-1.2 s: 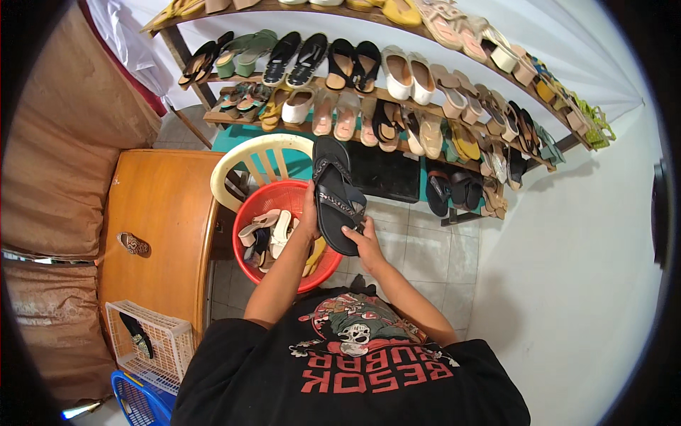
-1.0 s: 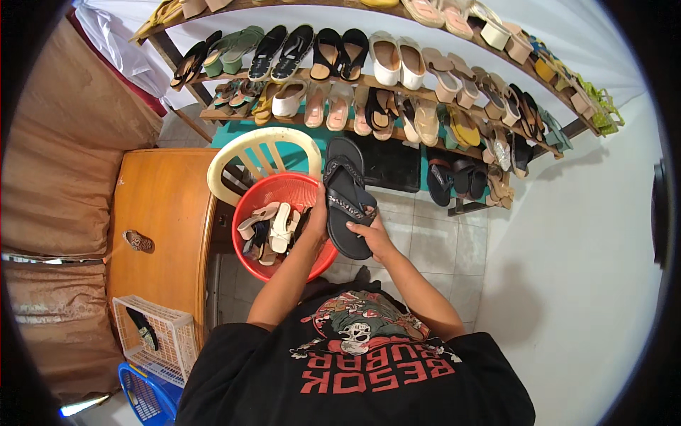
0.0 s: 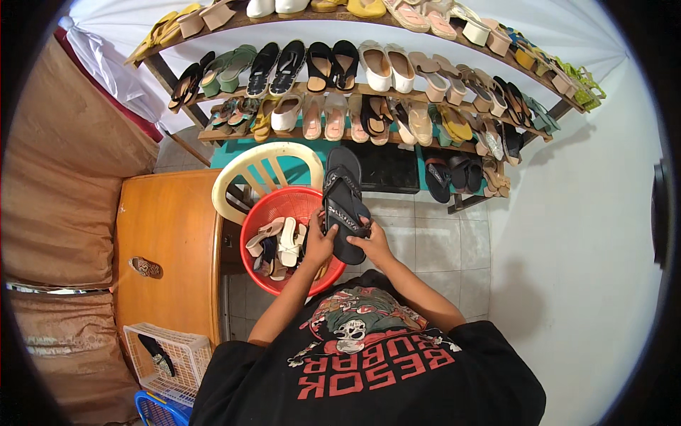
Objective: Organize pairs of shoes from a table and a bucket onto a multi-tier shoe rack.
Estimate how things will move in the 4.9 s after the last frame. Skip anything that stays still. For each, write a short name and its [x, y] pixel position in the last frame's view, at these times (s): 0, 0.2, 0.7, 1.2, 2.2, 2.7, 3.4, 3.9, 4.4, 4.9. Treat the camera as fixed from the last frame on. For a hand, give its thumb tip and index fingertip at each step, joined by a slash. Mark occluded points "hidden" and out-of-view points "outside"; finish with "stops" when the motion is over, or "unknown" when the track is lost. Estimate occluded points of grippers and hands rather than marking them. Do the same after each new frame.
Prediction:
pair of black flip-flops: [345, 206] [339, 190] [332, 138] [324, 128] [327, 128] [321, 129] [321, 131] [321, 129] [322, 119] [322, 119]
left hand: [337, 226]/[325, 207] [330, 211]/[320, 191] [316, 153]/[305, 137] [315, 131]/[309, 120] [311, 135]/[307, 122] [307, 128]/[305, 115] [316, 138]/[306, 122] [320, 150]/[312, 131] [315, 174]/[310, 155] [316, 282]/[315, 272]
right hand: [349, 237]/[359, 218] [346, 220]/[352, 202] [331, 155]/[336, 144] [327, 132]/[339, 129] [330, 127]/[339, 131] [326, 126]/[334, 130] [328, 127]/[333, 129] [330, 136]/[340, 127] [342, 159]/[356, 143] [351, 263]/[355, 247]

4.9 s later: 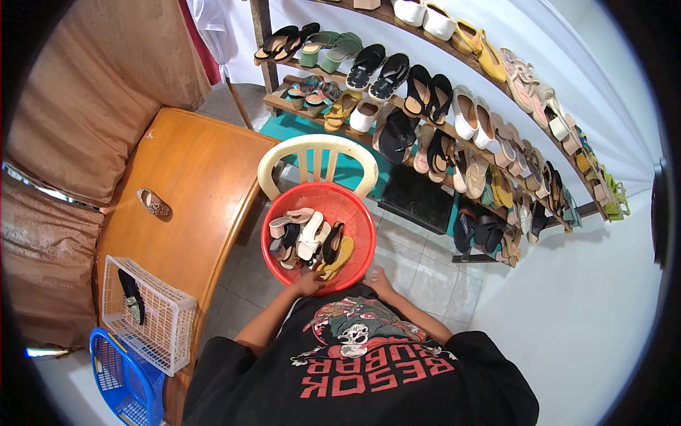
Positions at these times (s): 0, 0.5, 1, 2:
left hand: [326, 283]/[326, 272] [320, 287]/[318, 277] [336, 298]/[334, 292] [317, 270]/[316, 267]
right hand: [365, 277]/[373, 262] [367, 266]/[370, 256] [366, 295]/[365, 286] [337, 274]/[339, 273]

